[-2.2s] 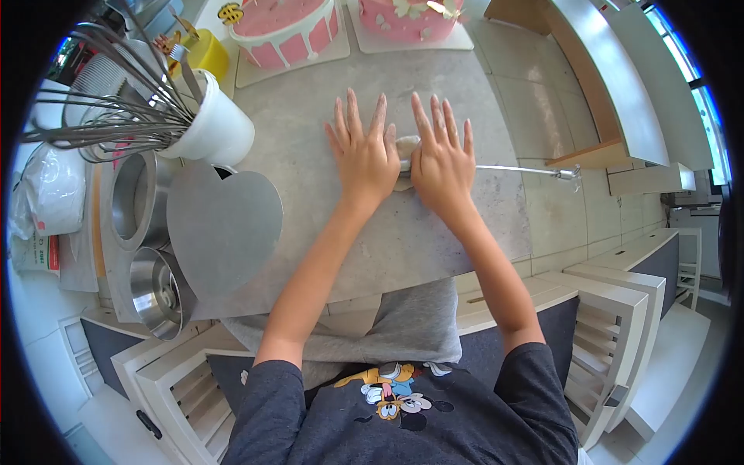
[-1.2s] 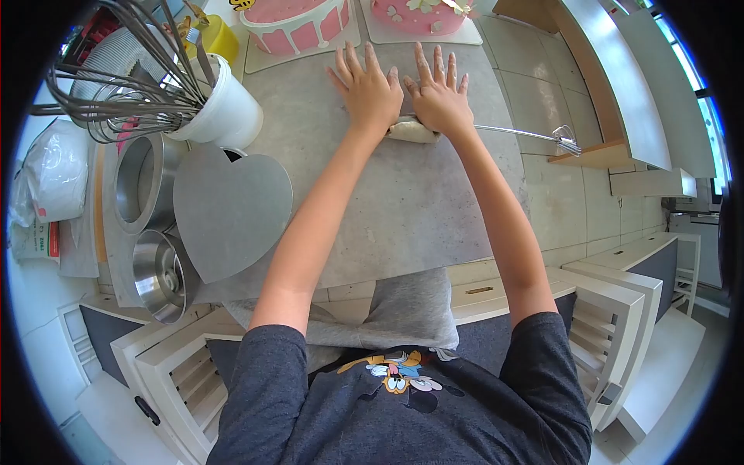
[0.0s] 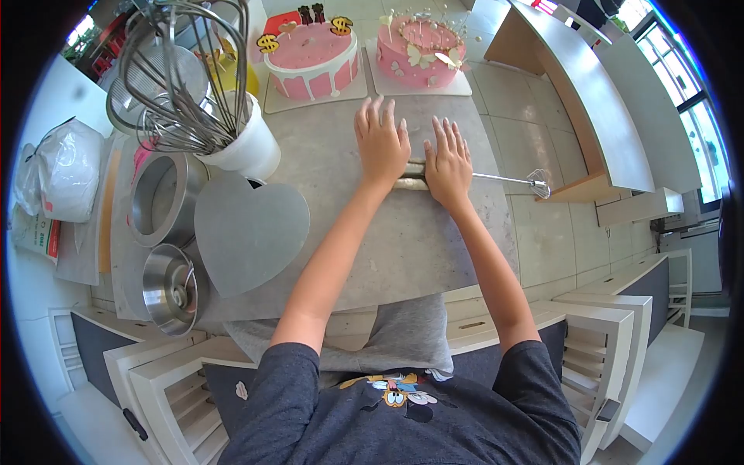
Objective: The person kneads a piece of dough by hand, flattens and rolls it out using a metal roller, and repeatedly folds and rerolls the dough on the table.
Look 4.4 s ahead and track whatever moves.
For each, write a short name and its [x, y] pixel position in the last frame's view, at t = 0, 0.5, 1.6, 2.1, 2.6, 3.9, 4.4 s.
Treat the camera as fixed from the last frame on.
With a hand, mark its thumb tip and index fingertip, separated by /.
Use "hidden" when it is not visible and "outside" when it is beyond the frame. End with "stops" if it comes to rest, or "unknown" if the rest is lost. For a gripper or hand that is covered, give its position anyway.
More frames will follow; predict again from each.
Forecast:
piece of pale dough: [413, 176] [410, 164] [410, 171] [415, 162] [407, 176] [412, 172] [409, 191]
steel whisk with thick cylindrical handle: [463, 174] [460, 158] [462, 138] [464, 172] [464, 155] [468, 214] [463, 180]
left hand: [404, 122]/[387, 100] [407, 109]/[395, 93] [418, 107]/[404, 79] [415, 179]/[401, 145] [417, 116]/[402, 87] [411, 221]/[404, 190] [415, 129]/[397, 105]
right hand: [428, 141]/[439, 118] [428, 122]/[445, 97] [444, 93]/[454, 88] [435, 161]/[445, 141] [422, 132]/[430, 100] [434, 203]/[435, 182] [425, 135]/[444, 105]

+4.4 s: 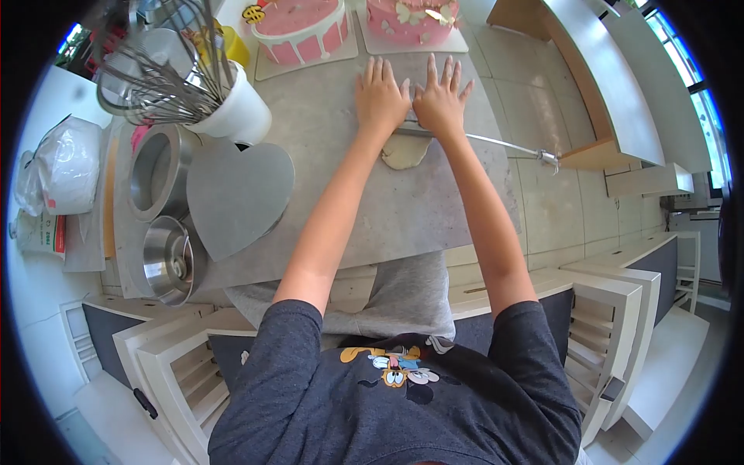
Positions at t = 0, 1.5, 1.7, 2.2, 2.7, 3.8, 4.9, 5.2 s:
piece of pale dough: [406, 149] [405, 138] [406, 138] [406, 138] [399, 139] [400, 154] [408, 150] [419, 140]
steel whisk with thick cylindrical handle: [459, 135] [455, 208] [457, 224] [458, 179] [446, 184] [457, 194] [500, 231] [419, 308]
left hand: [406, 84]/[387, 61] [407, 208]/[383, 171] [398, 241]/[384, 202] [396, 125]/[377, 94] [394, 134]/[395, 100] [406, 205]/[389, 182] [409, 130]/[386, 124] [436, 158]/[405, 117]
right hand: [418, 90]/[436, 60] [414, 198]/[429, 166] [425, 231]/[431, 201] [431, 182]/[431, 166] [403, 144]/[419, 110] [453, 202]/[446, 183] [497, 242]/[496, 222] [411, 314]/[409, 296]

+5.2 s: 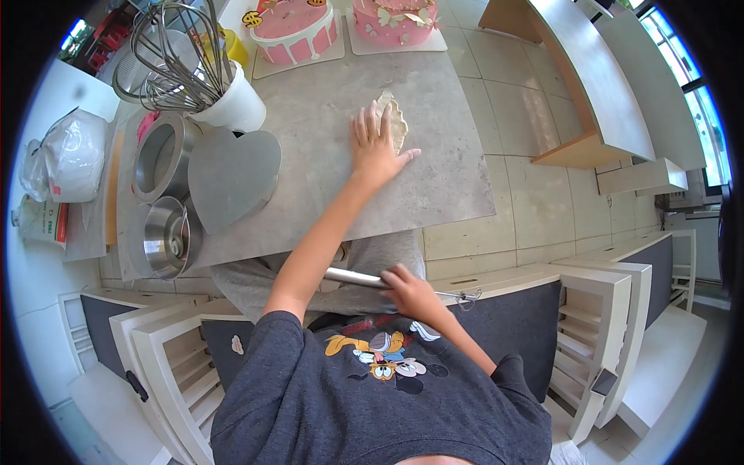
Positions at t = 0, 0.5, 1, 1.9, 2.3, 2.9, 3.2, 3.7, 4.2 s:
piece of pale dough: [394, 128] [400, 127] [395, 118] [384, 112] [375, 77] [400, 146] [408, 131] [385, 166] [376, 178]
steel whisk with thick cylindrical handle: [395, 284] [397, 298] [366, 311] [370, 314] [370, 314] [370, 314] [370, 314] [372, 316] [394, 283]
left hand: [411, 145]/[382, 108] [413, 137]/[400, 104] [405, 135]/[388, 107] [385, 137]/[377, 116] [363, 76]/[368, 65] [404, 123]/[413, 124] [390, 143]/[401, 129] [404, 225]/[413, 186] [349, 227]/[350, 210]
right hand: [389, 290]/[386, 272] [375, 305]/[371, 288] [337, 314]/[335, 302] [389, 108]/[388, 113] [422, 116]/[416, 115] [448, 131]/[439, 106] [413, 150]/[406, 128] [373, 314]/[376, 304] [394, 287]/[385, 276]

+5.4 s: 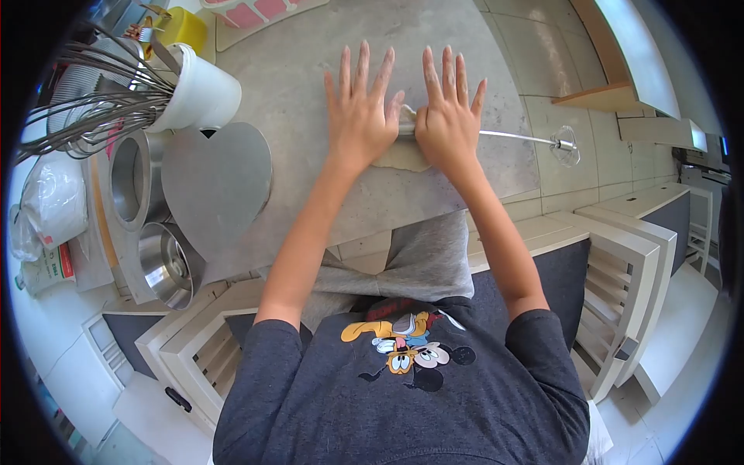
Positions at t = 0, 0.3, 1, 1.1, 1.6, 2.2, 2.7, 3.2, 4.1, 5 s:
piece of pale dough: [403, 149] [403, 139] [404, 136] [404, 133] [398, 131] [397, 143] [398, 133] [397, 122] [437, 138] [414, 149]
steel whisk with thick cylindrical handle: [471, 133] [466, 118] [467, 110] [466, 104] [468, 130] [447, 100] [444, 87] [458, 147] [473, 192] [485, 176]
left hand: [397, 96]/[392, 52] [396, 61]/[379, 27] [394, 35]/[372, 13] [391, 26]/[371, 7] [373, 102]/[355, 72] [344, 89]/[321, 56] [348, 43]/[325, 18] [383, 143]/[368, 103] [409, 121]/[429, 81] [441, 83]/[440, 50]
right hand: [426, 105]/[430, 54] [418, 73]/[423, 32] [416, 52]/[430, 18] [417, 44]/[434, 13] [412, 102]/[421, 61] [380, 81]/[367, 37] [369, 40]/[375, 4] [409, 141]/[416, 102] [476, 202]/[485, 202] [453, 118]/[480, 88]

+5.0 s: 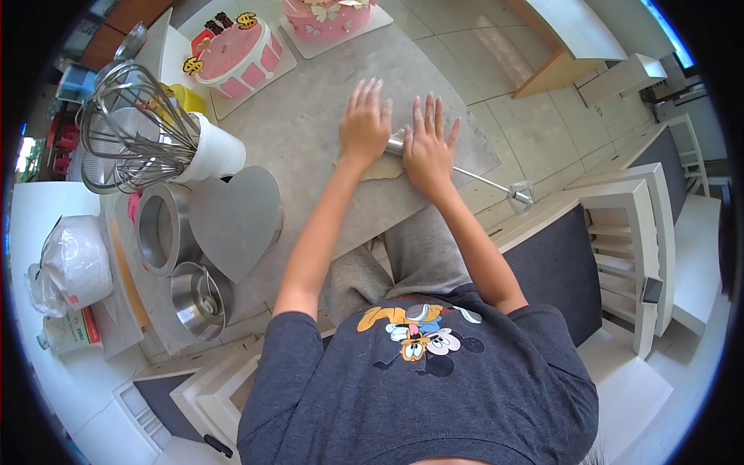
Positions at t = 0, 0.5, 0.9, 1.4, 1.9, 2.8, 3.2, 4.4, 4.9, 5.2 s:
piece of pale dough: [387, 163] [385, 152] [385, 154] [389, 154] [381, 157] [382, 157] [382, 170] [375, 171] [378, 148] [371, 162]
steel whisk with thick cylindrical handle: [444, 164] [450, 143] [446, 165] [447, 153] [428, 130] [436, 158] [443, 200] [432, 172] [427, 188] [417, 209]
left hand: [391, 105]/[384, 81] [390, 86]/[383, 62] [374, 123]/[366, 94] [378, 137]/[369, 112] [362, 107]/[344, 89] [382, 140]/[364, 112] [392, 203]/[375, 170] [387, 121]/[383, 88] [369, 148]/[369, 121] [355, 188]/[355, 159]
right hand: [408, 129]/[421, 100] [422, 103]/[435, 75] [403, 135]/[409, 101] [392, 132]/[397, 96] [364, 116]/[367, 78] [387, 148]/[396, 118] [394, 209]/[409, 178] [390, 126]/[401, 104] [374, 155]/[391, 128] [354, 198]/[373, 167]

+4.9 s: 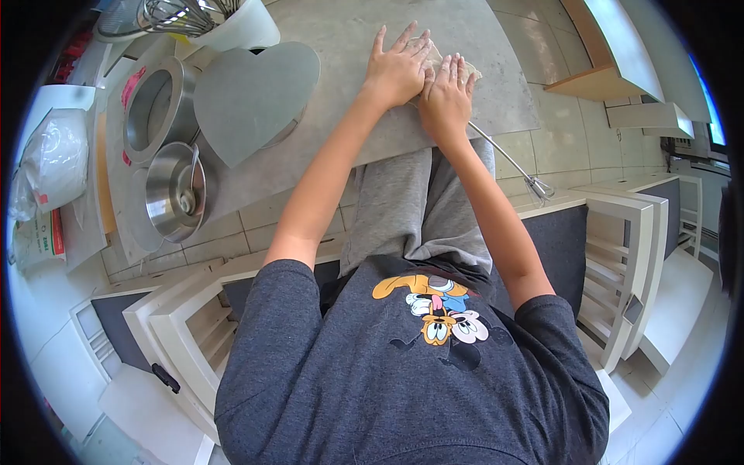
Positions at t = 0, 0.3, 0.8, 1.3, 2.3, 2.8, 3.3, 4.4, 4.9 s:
piece of pale dough: [432, 67] [430, 72] [442, 79] [460, 71] [498, 78] [498, 78] [498, 78] [444, 75] [446, 70]
steel whisk with thick cylindrical handle: [470, 123] [459, 137] [450, 157] [449, 153] [502, 158] [497, 133] [509, 108] [485, 60] [482, 56]
left hand: [421, 66]/[427, 43] [400, 96]/[407, 68] [399, 117]/[402, 84] [474, 99]/[503, 93] [546, 120]/[567, 101] [461, 83]/[472, 55] [450, 64]/[466, 31] [433, 6]/outside [426, 19]/outside
right hand: [428, 71]/[450, 55] [398, 104]/[426, 80] [468, 182]/[473, 180] [443, 186]/[436, 203] [507, 198]/[496, 194] [515, 167]/[509, 160] [527, 115]/[530, 102] [443, 17]/outside [440, 10]/outside

